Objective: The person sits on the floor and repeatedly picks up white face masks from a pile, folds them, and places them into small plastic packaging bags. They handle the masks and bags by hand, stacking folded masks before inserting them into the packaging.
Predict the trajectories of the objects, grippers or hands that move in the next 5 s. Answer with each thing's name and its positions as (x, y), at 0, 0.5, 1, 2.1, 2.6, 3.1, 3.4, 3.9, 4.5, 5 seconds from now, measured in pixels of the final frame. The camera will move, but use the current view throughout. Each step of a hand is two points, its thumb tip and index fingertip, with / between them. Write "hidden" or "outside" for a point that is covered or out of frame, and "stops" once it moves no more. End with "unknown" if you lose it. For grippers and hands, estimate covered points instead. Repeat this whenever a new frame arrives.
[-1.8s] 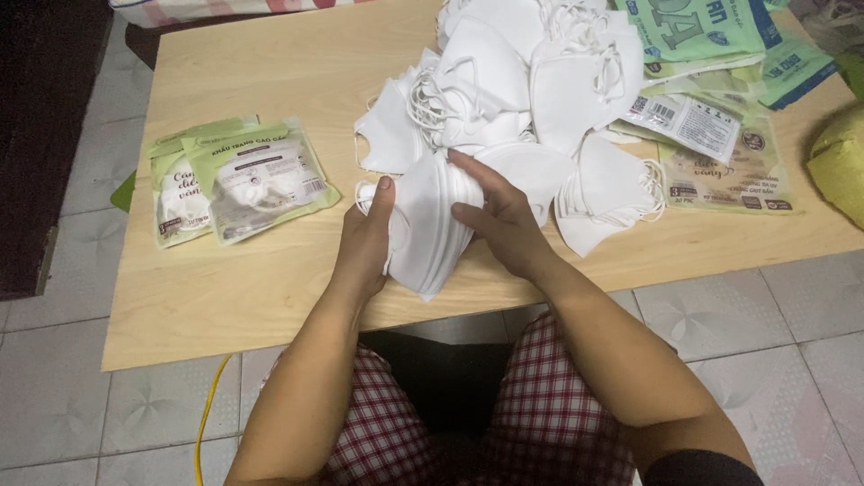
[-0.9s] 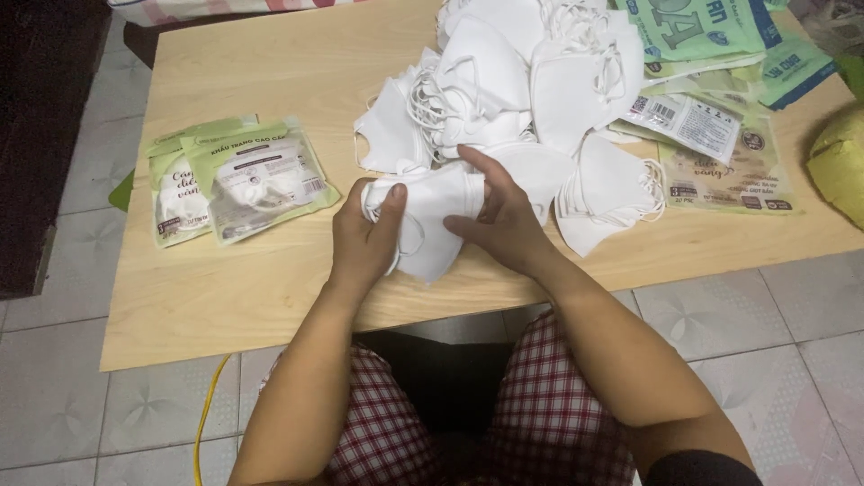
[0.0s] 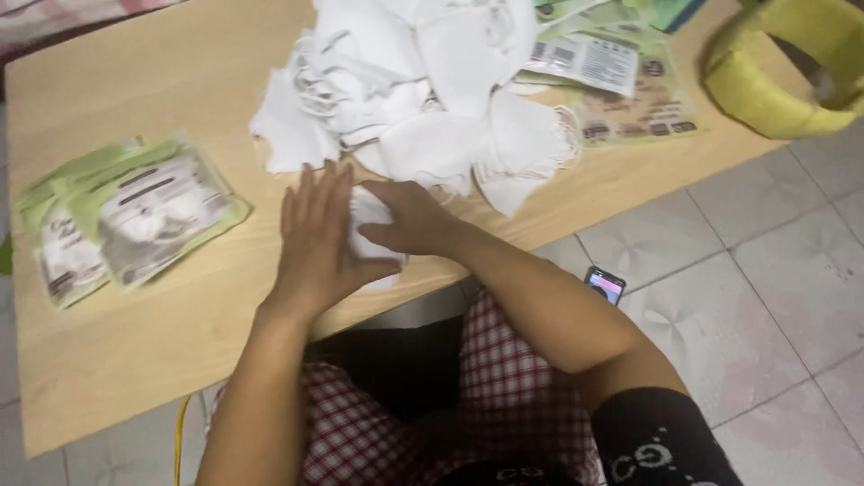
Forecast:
stack of white face masks: (373, 232) (336, 183) (357, 209) (363, 204) (292, 208) (252, 231) (201, 255) (80, 312) (356, 165) (365, 197)
light green plastic mask bag: (632, 101) (632, 101) (632, 101) (632, 101) (632, 101) (632, 101) (665, 98) (324, 247) (298, 278) (283, 266)
left hand: (399, 273)/(348, 170) (349, 210)/(296, 181) (364, 252)/(326, 209) (353, 240)/(341, 220) (299, 230)/(260, 202) (280, 254)/(260, 234) (234, 270)/(203, 256) (118, 312)/(101, 311) (326, 259)/(302, 231) (348, 251)/(339, 235)
right hand: (362, 234)/(360, 194) (372, 181)/(374, 152) (397, 214)/(382, 175) (415, 213)/(404, 185) (565, 161)/(567, 135) (628, 111)/(617, 114) (595, 105)/(624, 85) (264, 333)/(282, 326) (349, 184)/(406, 162) (374, 207)/(383, 184)

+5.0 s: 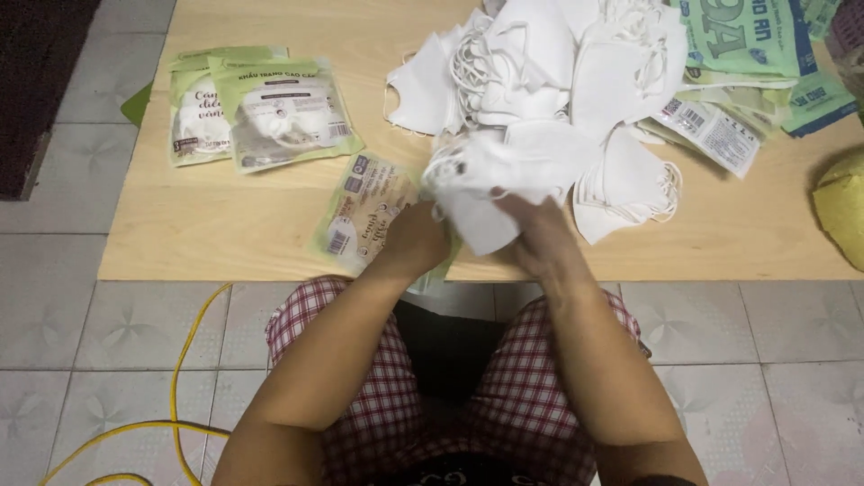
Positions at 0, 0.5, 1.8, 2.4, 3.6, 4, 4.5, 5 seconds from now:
stack of white face masks: (489, 186) (459, 218) (409, 195) hidden hidden hidden hidden hidden
light green plastic mask bag: (378, 219) (358, 197) (428, 212) (321, 131) (275, 110) stops
stack of white face masks: (551, 151) (551, 151) (551, 151) (551, 151) (474, 192) (468, 190) (470, 183) (465, 182)
left hand: (451, 228)/(443, 211) (414, 195)/(414, 199) (471, 226)/(461, 209) (295, 174)/(290, 142) (440, 171)/(446, 159) (432, 171)/(436, 163) (431, 166)/(437, 158) (449, 156)/(433, 135)
right hand: (498, 197)/(505, 181) (462, 221)/(473, 206) (430, 198)/(437, 185) (498, 186)/(501, 165) (505, 182)/(505, 162) (519, 186)/(517, 155) (527, 182)/(523, 156) (516, 183)/(512, 168)

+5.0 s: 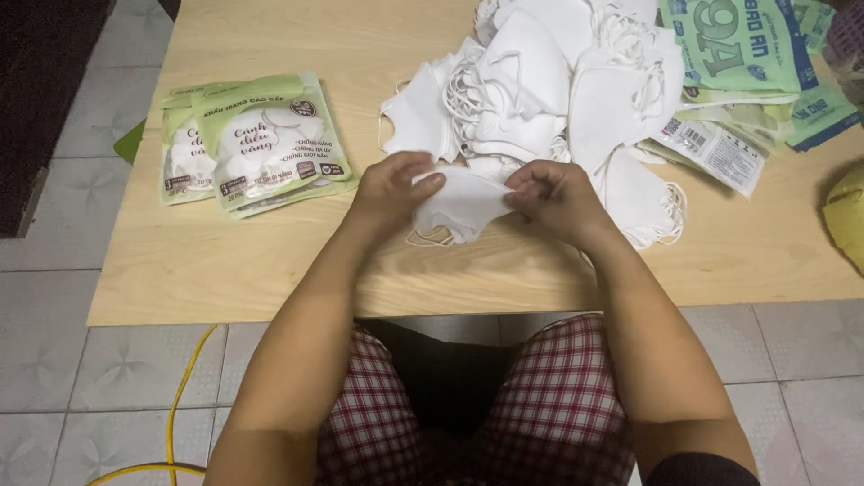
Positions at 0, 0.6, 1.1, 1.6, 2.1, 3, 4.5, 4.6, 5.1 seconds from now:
stack of white face masks: (463, 203) (425, 182) (433, 192) (431, 194) (432, 196) (444, 208) (438, 208) (438, 209) (390, 174)
few white face masks: hidden hidden hidden hidden hidden hidden (492, 177) (492, 177) (474, 204)
left hand: (444, 179)/(428, 159) (381, 140)/(383, 139) (390, 145)/(388, 147) (392, 147)/(390, 150) (397, 151)/(395, 154) (423, 169)/(420, 164) (414, 176)/(416, 168) (410, 173)/(412, 164) (355, 151)/(347, 124)
right hand: (513, 204)/(509, 189) (484, 207)/(484, 184) (511, 207)/(509, 197) (491, 219)/(492, 195) (491, 221)/(489, 202) (482, 205)/(472, 189) (519, 153)/(520, 127) (517, 150)/(519, 118) (504, 189)/(519, 207)

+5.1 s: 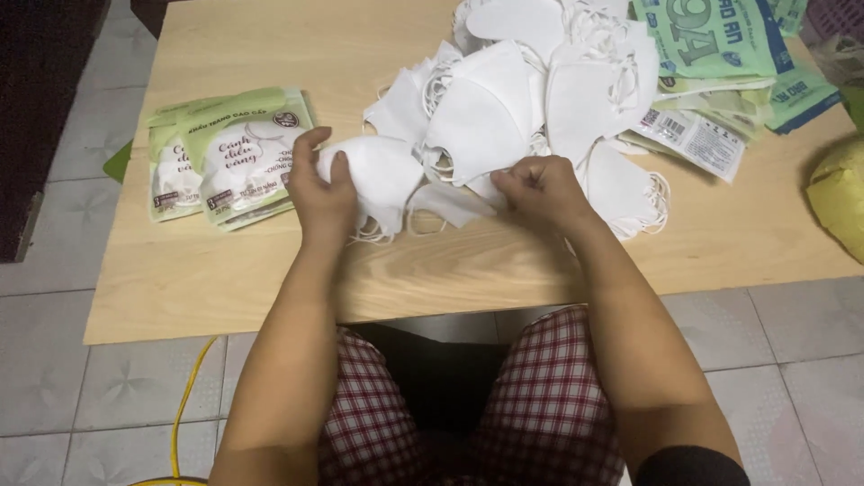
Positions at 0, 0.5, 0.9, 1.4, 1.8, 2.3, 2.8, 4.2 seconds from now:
stack of white face masks: (374, 178) (358, 158) (352, 152) (351, 152) (342, 149) (425, 190) (426, 203) (398, 188)
few white face masks: (462, 203) (432, 216) (428, 210) (434, 169) (433, 178) hidden hidden hidden
left hand: (339, 157)/(329, 131) (318, 147)/(301, 125) (308, 143)/(292, 124) (310, 142)/(293, 123) (305, 144)/(292, 125) (378, 166)/(386, 142) (407, 181)/(390, 139) (373, 170)/(382, 158)
right hand: (490, 187)/(506, 204) (443, 269)/(442, 210) (457, 227)/(449, 210) (450, 194)/(455, 145) (464, 183)/(463, 168) (456, 192)/(454, 170) (450, 190)/(453, 164) (510, 155)/(530, 136)

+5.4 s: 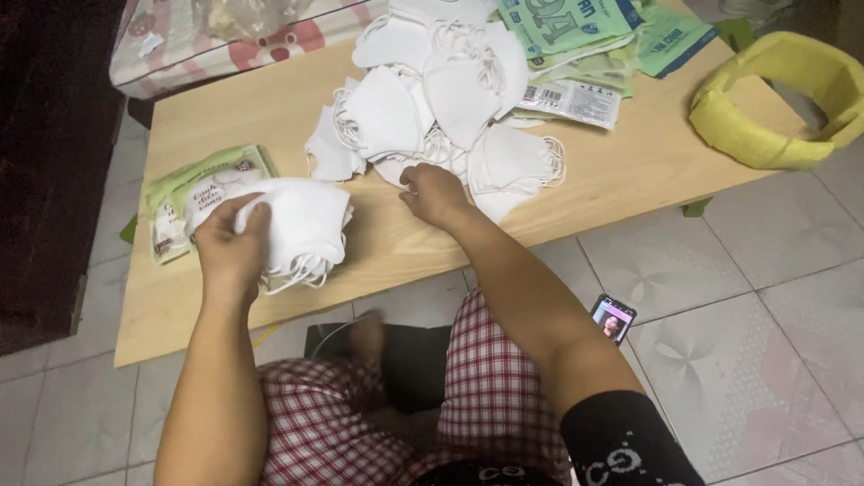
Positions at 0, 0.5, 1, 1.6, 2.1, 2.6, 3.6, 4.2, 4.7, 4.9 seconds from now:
stack of white face masks: (297, 227) (376, 227) (401, 233) (406, 224) (393, 237) (372, 243) (380, 259) (398, 251) stops
small bunch of white face masks: (510, 165) (510, 165) (510, 165) (497, 157) (491, 159) (408, 226) (422, 237) hidden hidden hidden
left hand: (264, 212)/(261, 199) (340, 216)/(322, 192) (373, 225)/(373, 210) (385, 220)/(390, 207) (368, 233)/(371, 222) (319, 216)/(344, 220) (342, 234)/(350, 235) (372, 242)/(355, 221) (380, 236)/(381, 221) (375, 240)/(376, 226)
right hand: (406, 196)/(403, 183) (512, 209)/(509, 194) (509, 218)/(513, 206) (496, 192)/(505, 173) (501, 161)/(507, 162) (448, 202)/(447, 206) (441, 220)/(446, 210) (504, 210)/(511, 190) (503, 202)/(506, 193) (503, 207)/(510, 183)

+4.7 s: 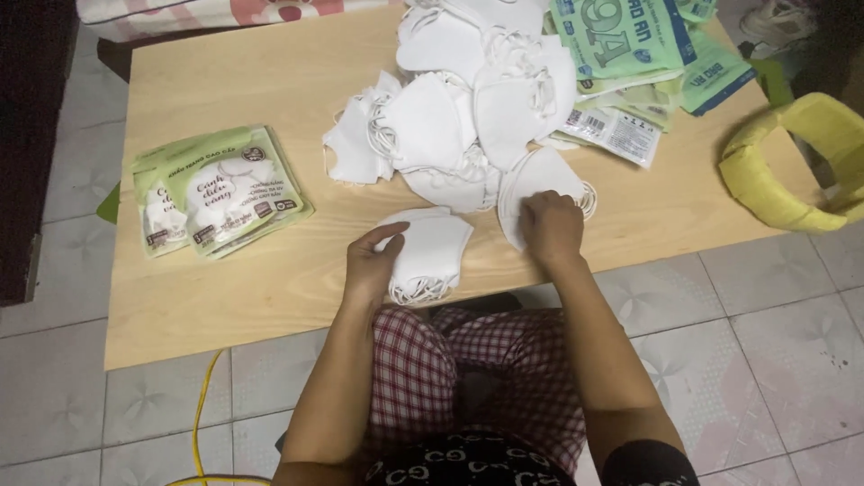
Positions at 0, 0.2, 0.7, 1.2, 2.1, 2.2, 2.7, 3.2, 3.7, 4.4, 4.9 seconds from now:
stack of white face masks: (427, 251) (422, 254) (417, 255) (421, 262) (436, 273) (423, 273) (420, 271) (412, 251) (413, 255) (418, 272) (405, 268)
thin bunch of white face masks: (543, 186) (543, 186) (534, 188) (437, 255) hidden hidden hidden hidden hidden hidden hidden
left hand: (402, 240)/(403, 223) (394, 240)/(395, 226) (392, 240)/(392, 230) (398, 240)/(397, 233) (404, 242)/(402, 242) (405, 244)/(393, 240) (400, 238)/(393, 224) (369, 225)/(392, 221) (397, 259)/(396, 221) (398, 255)/(397, 255) (380, 246)/(406, 256)
right hand: (522, 212)/(526, 202) (522, 217)/(530, 193) (514, 215)/(515, 207) (449, 235)/(450, 221) (448, 262)/(447, 225) (434, 255)/(439, 220) (435, 272)/(431, 238) (418, 276)/(435, 231) (423, 276)/(427, 260) (464, 266)/(463, 236) (434, 275)/(436, 247)

